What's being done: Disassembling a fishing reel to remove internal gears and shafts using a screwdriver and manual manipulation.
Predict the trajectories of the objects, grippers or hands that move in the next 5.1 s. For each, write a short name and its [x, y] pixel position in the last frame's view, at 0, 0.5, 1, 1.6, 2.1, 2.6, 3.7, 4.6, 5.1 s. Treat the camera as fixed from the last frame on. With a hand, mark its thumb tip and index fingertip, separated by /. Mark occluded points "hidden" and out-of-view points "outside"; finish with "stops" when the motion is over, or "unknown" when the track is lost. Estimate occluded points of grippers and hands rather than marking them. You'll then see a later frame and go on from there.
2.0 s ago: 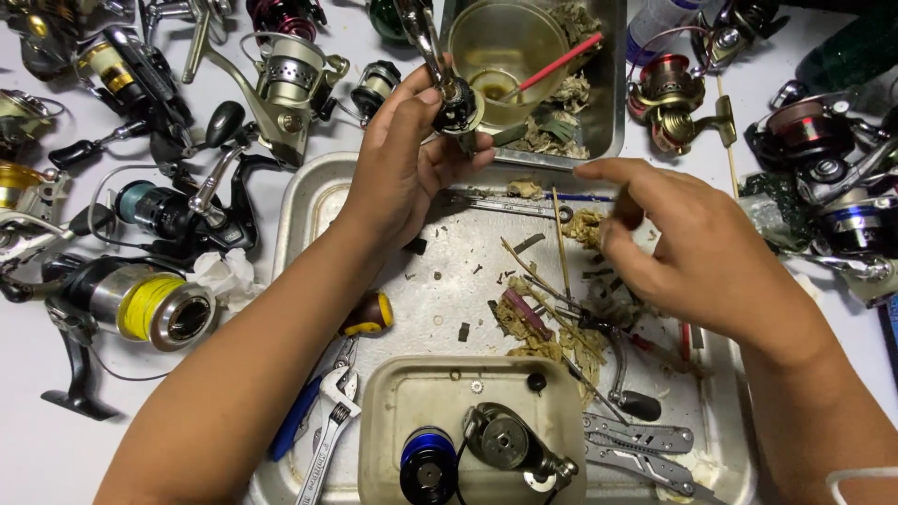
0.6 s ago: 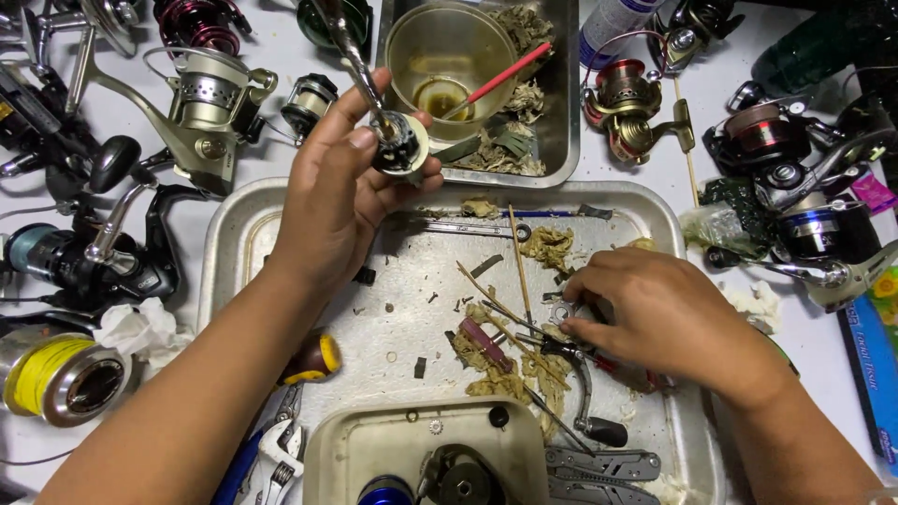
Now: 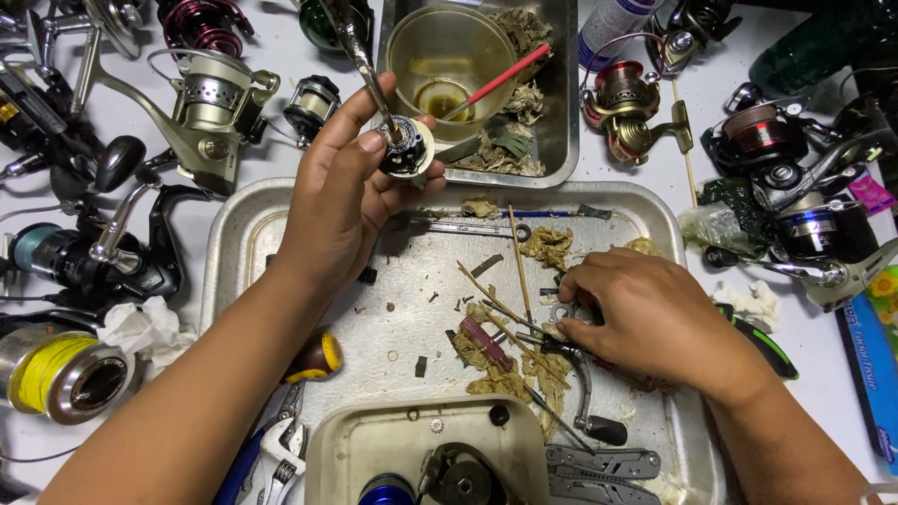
dark fishing reel body with shaft: [397, 137] [396, 136] [432, 167] [464, 195] [470, 204] [472, 204] [464, 183] [478, 208] [477, 211]
round gray metal retaining plate: [558, 313] [574, 284] [593, 251] [584, 177] [526, 178] [500, 205] [487, 191] [497, 223] [495, 226]
left hand: [382, 139]/[390, 81] [379, 138]/[390, 81] [421, 162]/[433, 120] [459, 195]/[450, 147] [468, 208]/[459, 152] [469, 208]/[456, 152] [470, 210]/[446, 131] [490, 256]/[498, 198] [492, 256]/[499, 203]
right hand: [561, 330]/[567, 304] [573, 315]/[552, 290] [607, 253]/[588, 229] [609, 176]/[609, 141] [552, 170]/[549, 146] [519, 195]/[517, 156] [506, 226]/[520, 148] [509, 248]/[509, 213] [506, 248]/[506, 213]

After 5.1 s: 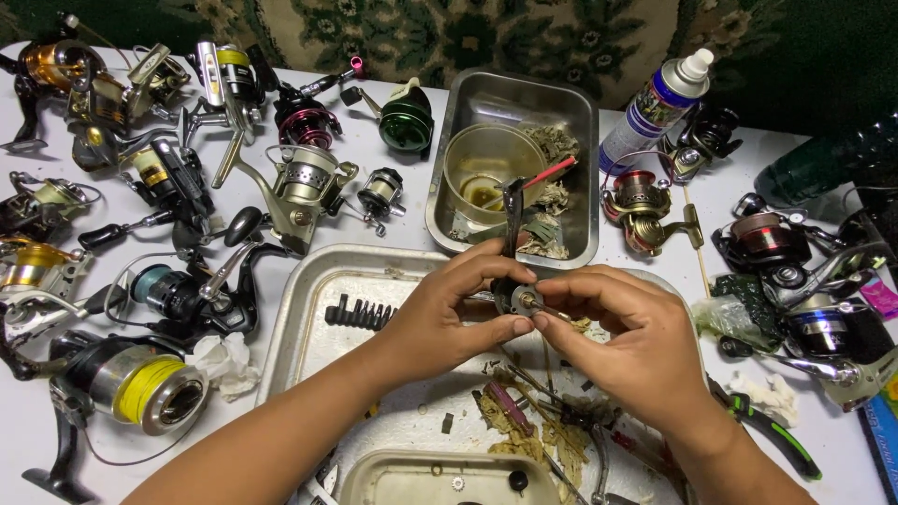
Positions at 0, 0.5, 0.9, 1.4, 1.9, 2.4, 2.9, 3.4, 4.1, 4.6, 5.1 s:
dark fishing reel body with shaft: [512, 286] [514, 286] [515, 288] [512, 282] [461, 225] [464, 228] [473, 237] [503, 266] [506, 273] stops
round gray metal retaining plate: [526, 300] [524, 298] [523, 301] [518, 293] [470, 235] [475, 240] [484, 250] [507, 277] [513, 286] stops
tiny dark screw: [462, 358] [462, 358] [462, 358] [462, 358] [462, 358] hidden hidden hidden [528, 292] [523, 294] [525, 300]
left hand: [522, 325]/[530, 281] [524, 326]/[536, 279] [521, 331]/[541, 272] [520, 320]/[540, 271] [476, 259]/[484, 213] [481, 266]/[491, 219] [487, 276]/[501, 231] [507, 303]/[528, 259] [511, 311]/[533, 267] stops
right hand: [535, 319]/[536, 290] [536, 314]/[537, 289] [535, 319]/[537, 292] [569, 307]/[571, 275] [545, 349]/[535, 336] [467, 361]/[464, 357] [487, 349]/[481, 353] [560, 289]/[549, 280] [536, 307]/[547, 292] [526, 308]/[528, 291] [531, 310]/[533, 294]

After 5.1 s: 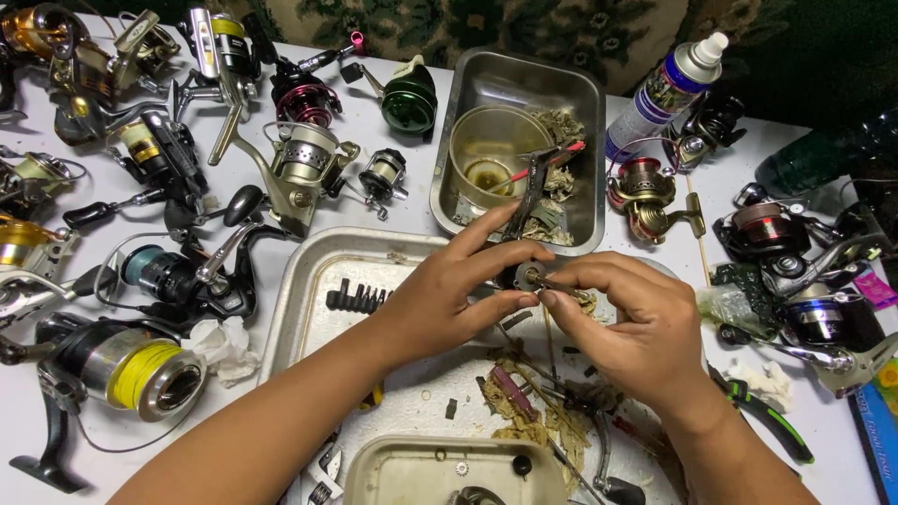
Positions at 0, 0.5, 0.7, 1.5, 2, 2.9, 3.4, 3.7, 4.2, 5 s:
dark fishing reel body with shaft: [519, 264] [519, 266] [519, 267] [485, 210] [487, 210] [501, 231] [512, 253] [520, 264] [528, 277] [528, 286]
round gray metal retaining plate: [529, 275] [529, 277] [530, 278] [491, 224] [493, 225] [506, 244] [520, 266] [528, 279] [537, 294] [541, 303]
tiny dark screw: hidden hidden hidden hidden hidden [563, 275] [558, 277] [555, 278] [550, 279] [542, 288]
left hand: [525, 300]/[548, 256] [526, 300]/[549, 258] [527, 301]/[549, 260] [498, 248]/[510, 203] [500, 251]/[511, 206] [515, 269]/[527, 226] [522, 292]/[541, 251] [531, 308]/[545, 264] [533, 322]/[558, 270] [530, 330]/[553, 276]
right hand: [545, 295]/[547, 279] [545, 298]/[549, 279] [545, 300]/[554, 286] [502, 357]/[494, 348] [509, 349]/[505, 347] [565, 278]/[578, 276] [580, 270]/[593, 227] [582, 270]/[581, 254] [562, 286]/[559, 277] [564, 307]/[546, 280]

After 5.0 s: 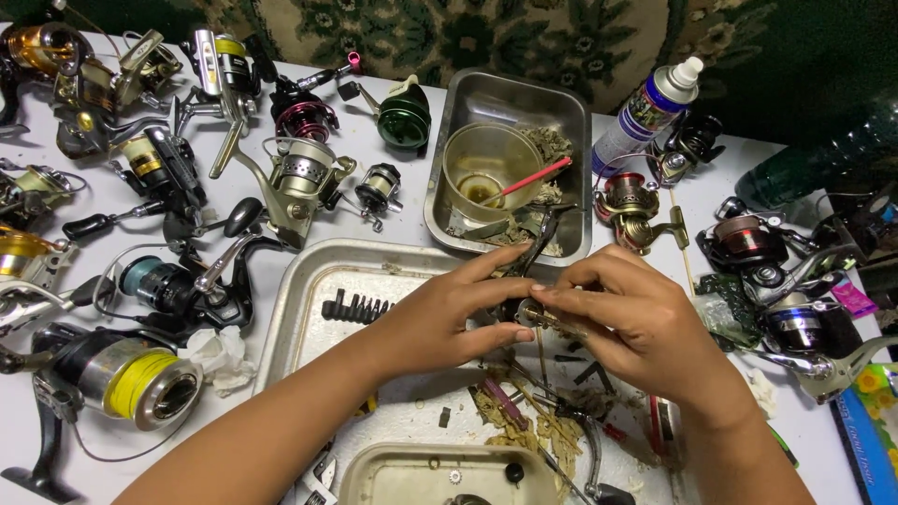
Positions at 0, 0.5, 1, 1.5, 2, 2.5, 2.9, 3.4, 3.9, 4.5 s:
dark fishing reel body with shaft: [519, 295] [513, 274] [497, 247] [493, 243] stops
round gray metal retaining plate: [532, 311] [518, 287] [499, 258] [494, 251] [491, 247] stops
crumpled greasy tissue wad: [566, 319] [566, 319] [563, 320] [587, 313] [589, 322] [576, 326] [584, 314] [577, 315] [583, 335] [591, 358]
left hand: [521, 337]/[543, 285] [525, 308]/[543, 271] [503, 282]/[516, 240] [500, 275]/[514, 236] [497, 270]/[510, 228] stops
right hand: [553, 315]/[535, 289] [597, 281]/[599, 273] [569, 326]/[565, 319] [590, 312]/[591, 303] [589, 322]/[590, 319] [583, 349]/[586, 338] [597, 329]/[594, 316] [590, 333]/[579, 309] [602, 369]/[559, 343] [636, 356]/[628, 304]

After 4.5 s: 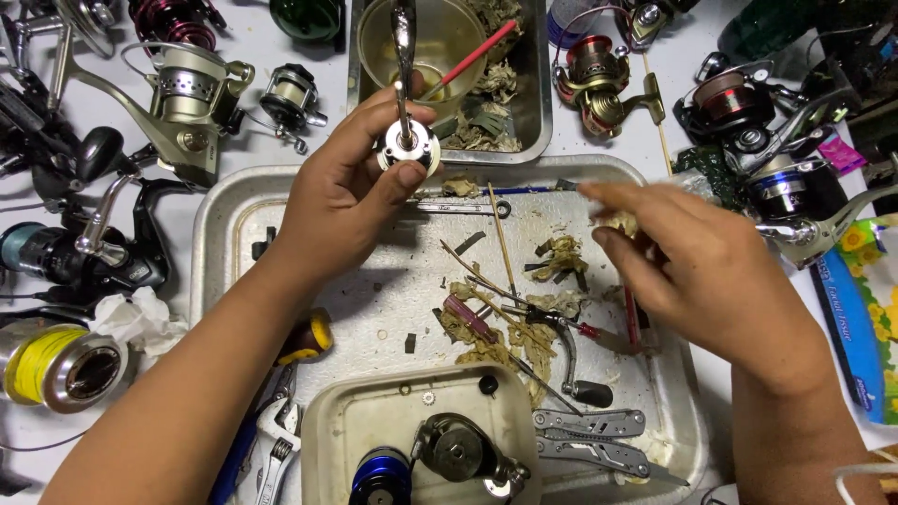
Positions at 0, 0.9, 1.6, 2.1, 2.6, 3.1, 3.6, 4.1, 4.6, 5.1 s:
dark fishing reel body with shaft: [407, 133] [409, 135] [419, 141] [443, 174] [446, 177] [459, 199] [455, 190] stops
round gray metal retaining plate: [407, 140] [409, 142] [422, 153] [454, 183] [455, 187] [472, 206] [466, 198] stops
screwdriver with clear and red handle: [588, 331] [594, 323] outside [755, 119] [710, 129] [666, 169] [659, 180] [646, 200] [639, 189] [647, 196]
left hand: [416, 168]/[428, 115] [421, 171]/[432, 119] [429, 179]/[447, 127] [456, 209]/[476, 164] [457, 212]/[478, 167] [469, 235]/[489, 189] [463, 226]/[481, 175] [461, 226]/[479, 174] [457, 222]/[477, 171] [457, 221]/[474, 168]
right hand: [600, 248]/[587, 190] [604, 335]/[625, 332] outside/[831, 23] [838, 103]/[819, 30] [768, 116]/[772, 40] [665, 181]/[844, 56] [770, 203]/[874, 69] [703, 210]/[888, 112] [738, 208]/[804, 118] [727, 205]/[809, 119]

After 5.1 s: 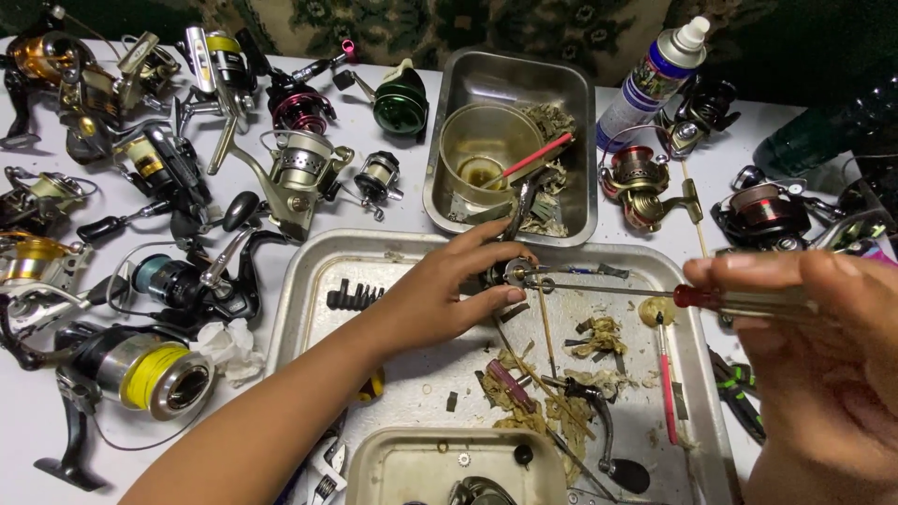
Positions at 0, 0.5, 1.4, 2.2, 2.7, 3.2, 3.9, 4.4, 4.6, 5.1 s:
dark fishing reel body with shaft: [509, 264] [510, 259] [516, 277] stops
round gray metal retaining plate: [519, 272] [515, 268] [525, 287] [529, 294] [530, 295] [531, 301] [528, 298] stops
screwdriver with clear and red handle: [689, 296] [765, 276] [746, 277] [751, 301] [733, 304] [738, 307] [729, 308] [728, 294] [728, 307] [720, 308]
left hand: [515, 295]/[531, 251] [516, 292]/[530, 249] [517, 311]/[539, 268] [521, 320]/[543, 274] [520, 319]/[544, 276] [521, 324]/[545, 284] [516, 321]/[541, 280] stops
right hand: [761, 311]/[823, 254] [862, 270]/[796, 261] [834, 280]/[779, 252] [800, 318]/[825, 283] [861, 354]/[830, 231] [858, 330]/[830, 255] [820, 303]/[832, 265] [814, 300]/[797, 239] [790, 295]/[783, 278] [803, 323]/[789, 287]

